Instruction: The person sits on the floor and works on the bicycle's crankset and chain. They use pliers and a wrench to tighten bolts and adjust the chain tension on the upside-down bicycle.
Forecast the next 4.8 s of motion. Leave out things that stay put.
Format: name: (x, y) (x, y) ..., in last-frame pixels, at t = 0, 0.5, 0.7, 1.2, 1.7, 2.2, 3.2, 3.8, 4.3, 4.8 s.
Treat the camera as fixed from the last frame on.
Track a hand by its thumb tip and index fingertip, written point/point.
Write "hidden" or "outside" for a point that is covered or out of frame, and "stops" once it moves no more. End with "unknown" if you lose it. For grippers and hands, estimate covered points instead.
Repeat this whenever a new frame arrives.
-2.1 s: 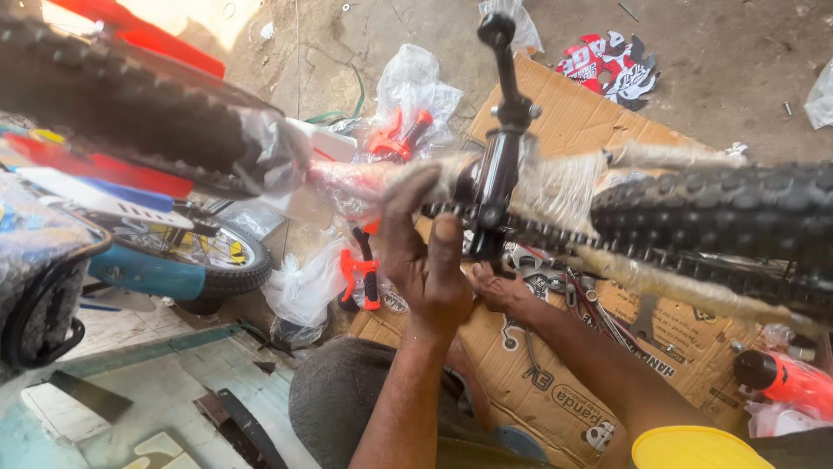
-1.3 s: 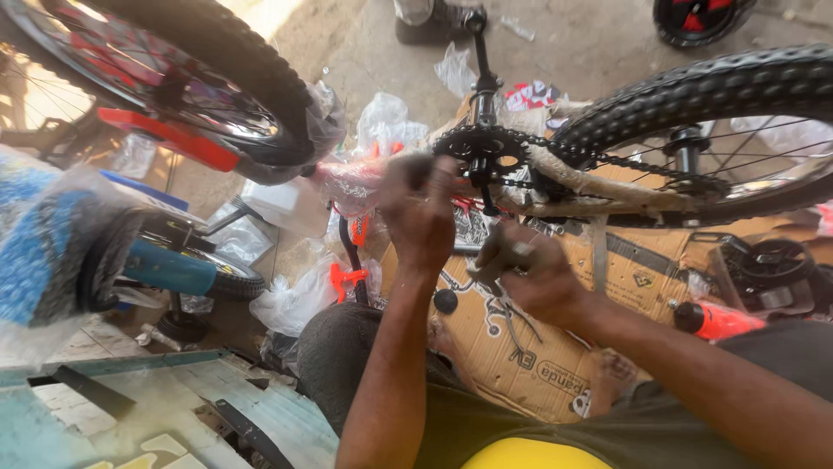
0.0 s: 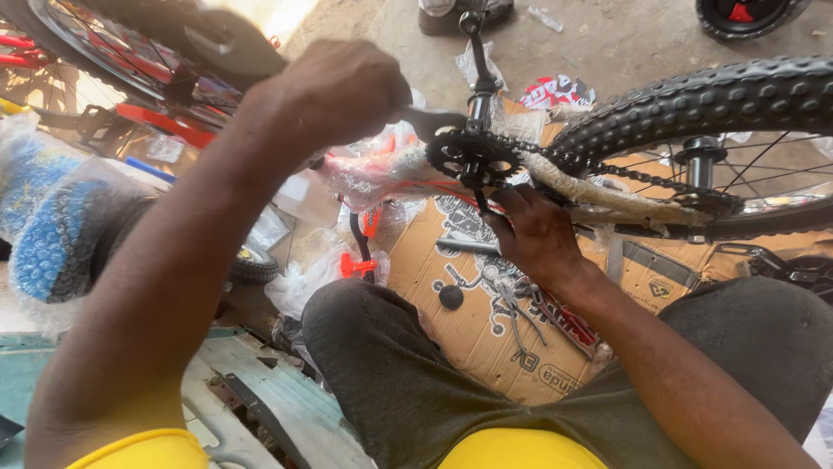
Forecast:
large flat double-ended wrench: (325, 89) (349, 55) (308, 37) (259, 176) (361, 297) (375, 292) (326, 158) (391, 175) (387, 156) (335, 164)
red plastic-wrapped bicycle with black crankset: (469, 162) (466, 164) (462, 165) (464, 163) (495, 169) (509, 155) (503, 172) (499, 168) stops
left hand: (384, 106)/(386, 119) (357, 81)/(360, 85) (341, 85)/(350, 64) (273, 176)/(273, 166) (381, 283)/(359, 285) (393, 273)/(368, 277) (363, 169)/(368, 149) (424, 177)/(433, 159) (414, 157)/(431, 142) (369, 161)/(377, 154)
right hand: (489, 215)/(495, 200) (478, 217)/(486, 210) (474, 218)/(484, 211) (473, 222)/(481, 211) (476, 213)/(484, 209) (494, 203)/(498, 200) (503, 220)/(510, 212) (506, 217)/(512, 210) (503, 216)/(510, 208) (497, 220)/(503, 204)

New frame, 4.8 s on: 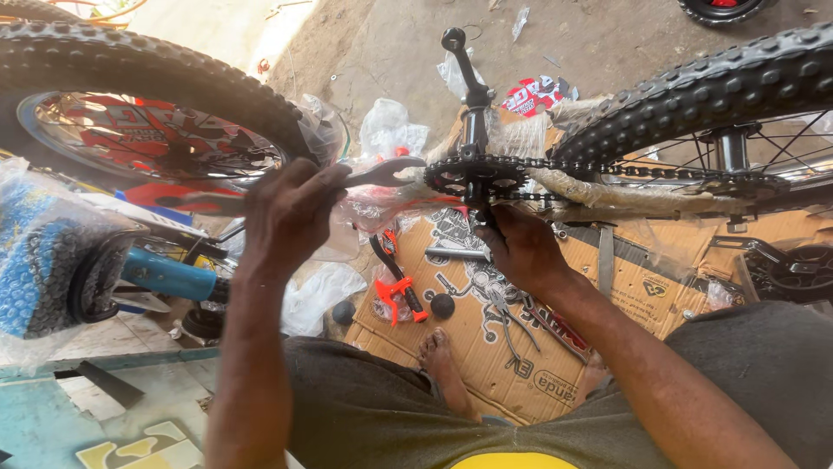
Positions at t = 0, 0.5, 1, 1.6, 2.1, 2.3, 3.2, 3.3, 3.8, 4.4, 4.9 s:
large flat double-ended wrench: (306, 188) (322, 140) (346, 166) (247, 167) (258, 142) (301, 131) (335, 101) (333, 96) (325, 169) (321, 148) (321, 122)
left hand: (340, 182)/(347, 175) (366, 140)/(388, 147) (392, 164)/(402, 159) (314, 170)/(296, 158) (310, 152)/(306, 165) (339, 142)/(338, 158) (385, 131)/(362, 151) (377, 126)/(354, 146) (371, 161)/(362, 182) (364, 150)/(354, 169) (366, 131)/(355, 154)

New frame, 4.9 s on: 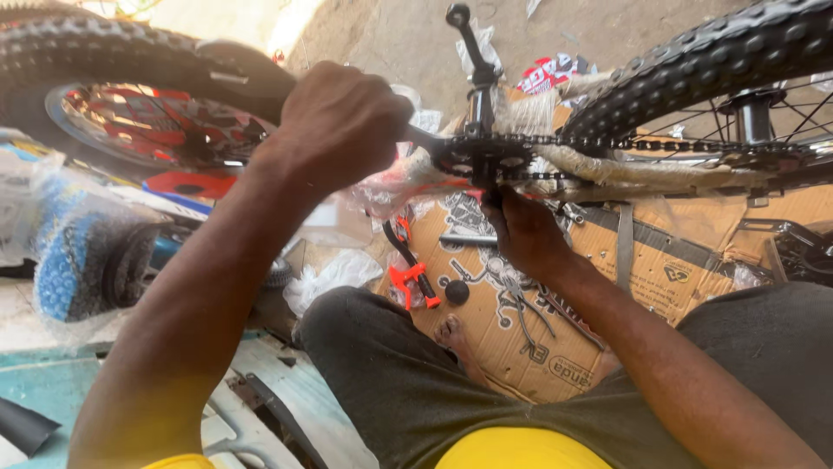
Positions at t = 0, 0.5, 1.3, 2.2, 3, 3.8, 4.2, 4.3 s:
large flat double-ended wrench: (332, 107) (354, 87) (415, 72) (360, 83) (345, 98) (408, 192) (393, 213) (393, 211)
left hand: (376, 115)/(366, 138) (404, 117)/(387, 128) (454, 116)/(441, 123) (400, 113)/(405, 113) (401, 108)/(390, 119) (417, 195)/(428, 195) (391, 225)/(410, 206) (391, 222)/(411, 201)
right hand: (488, 209)/(492, 201) (487, 206)/(494, 202) (489, 209)/(497, 201) (508, 195)/(508, 186) (519, 200)/(523, 196) (569, 183)/(577, 165) (511, 163)/(526, 130) (510, 177)/(534, 138)

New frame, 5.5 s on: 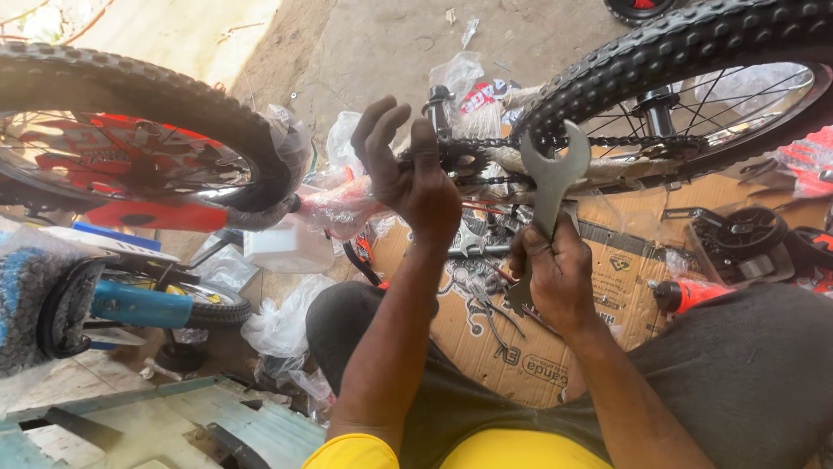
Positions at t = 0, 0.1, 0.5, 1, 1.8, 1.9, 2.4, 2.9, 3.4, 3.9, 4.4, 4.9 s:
large flat double-ended wrench: (544, 221) (545, 216) (535, 231) (512, 212) (499, 221) (493, 227) (486, 220) (516, 210) (528, 240) (486, 268) (489, 256) (477, 255)
left hand: (425, 123)/(413, 111) (393, 133)/(375, 119) (432, 208)/(435, 195) (457, 196)/(455, 187) (458, 197)/(463, 195) (457, 201)/(466, 194) (461, 202)/(470, 195) (462, 201)/(457, 194) (451, 211)/(442, 215) (410, 171)/(443, 159) (422, 134)/(428, 117) (432, 145)/(431, 122)
right hand: (529, 228)/(523, 217) (530, 227)/(525, 215) (529, 233)/(542, 167) (506, 194)/(522, 128) (495, 202)/(507, 138) (498, 201)/(511, 136) (487, 204)/(500, 138) (507, 211)/(542, 146) (521, 240)/(546, 203) (484, 277)/(482, 255) (486, 247)/(483, 230) (475, 241)/(473, 231)

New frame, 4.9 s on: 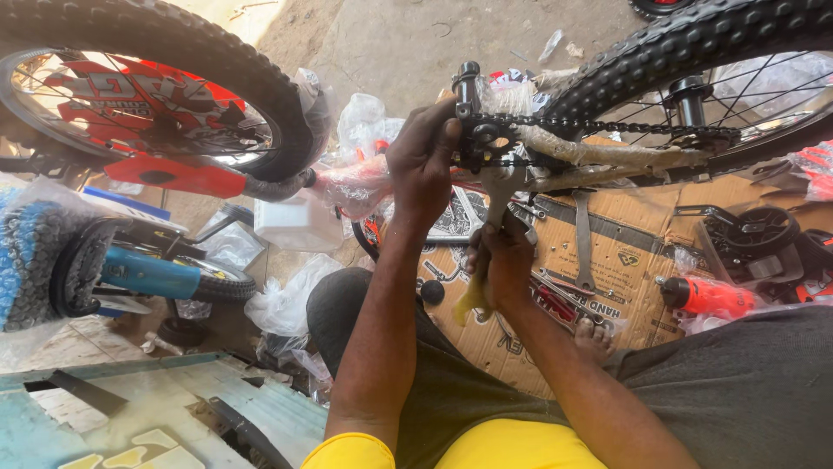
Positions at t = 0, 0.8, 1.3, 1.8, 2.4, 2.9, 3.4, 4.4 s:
large flat double-ended wrench: (489, 241) (600, 246) (544, 25) (581, 98) (454, 257) stops
red plastic-wrapped bicycle with black crankset: (476, 143) (470, 150) (464, 148) (452, 146) (469, 143) (473, 147) (472, 144) (477, 139)
left hand: (456, 123)/(456, 99) (424, 149)/(446, 162) (424, 148)/(471, 142) (449, 150)/(435, 141) (408, 135)/(407, 149) (519, 248)/(516, 243) (521, 170)/(551, 189) (542, 214)/(530, 202)
right hand: (488, 228)/(486, 218) (581, 266)/(576, 241) (534, 57)/(503, 37) (590, 109)/(589, 97) (494, 235)/(495, 228) (663, 184)/(677, 181) (676, 179)/(699, 202) (662, 179)/(692, 194)

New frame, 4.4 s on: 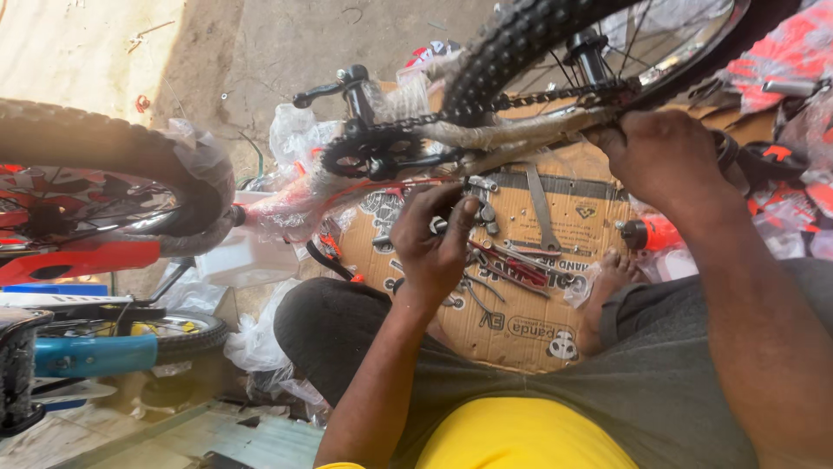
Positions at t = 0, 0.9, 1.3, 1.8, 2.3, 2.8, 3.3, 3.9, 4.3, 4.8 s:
red-handled tool: (515, 268) (515, 268) (515, 268) (515, 268) (514, 272) (504, 289) stops
left hand: (472, 204)/(461, 193) (462, 162)/(458, 158) (475, 156)/(471, 155) (470, 174)/(457, 156) (476, 193)/(468, 191) (477, 193)/(472, 199) (485, 198)/(478, 202) (508, 170)/(500, 156) (504, 164)/(508, 156) (491, 143)/(492, 130)
right hand: (592, 132)/(625, 140) (518, 190)/(522, 181) (500, 190)/(497, 139) (505, 213)/(508, 206) (528, 261)/(532, 258) (522, 274)/(531, 276) (514, 257)/(524, 257) (532, 244)/(533, 249) (509, 253)/(517, 240) (531, 206)/(531, 180)

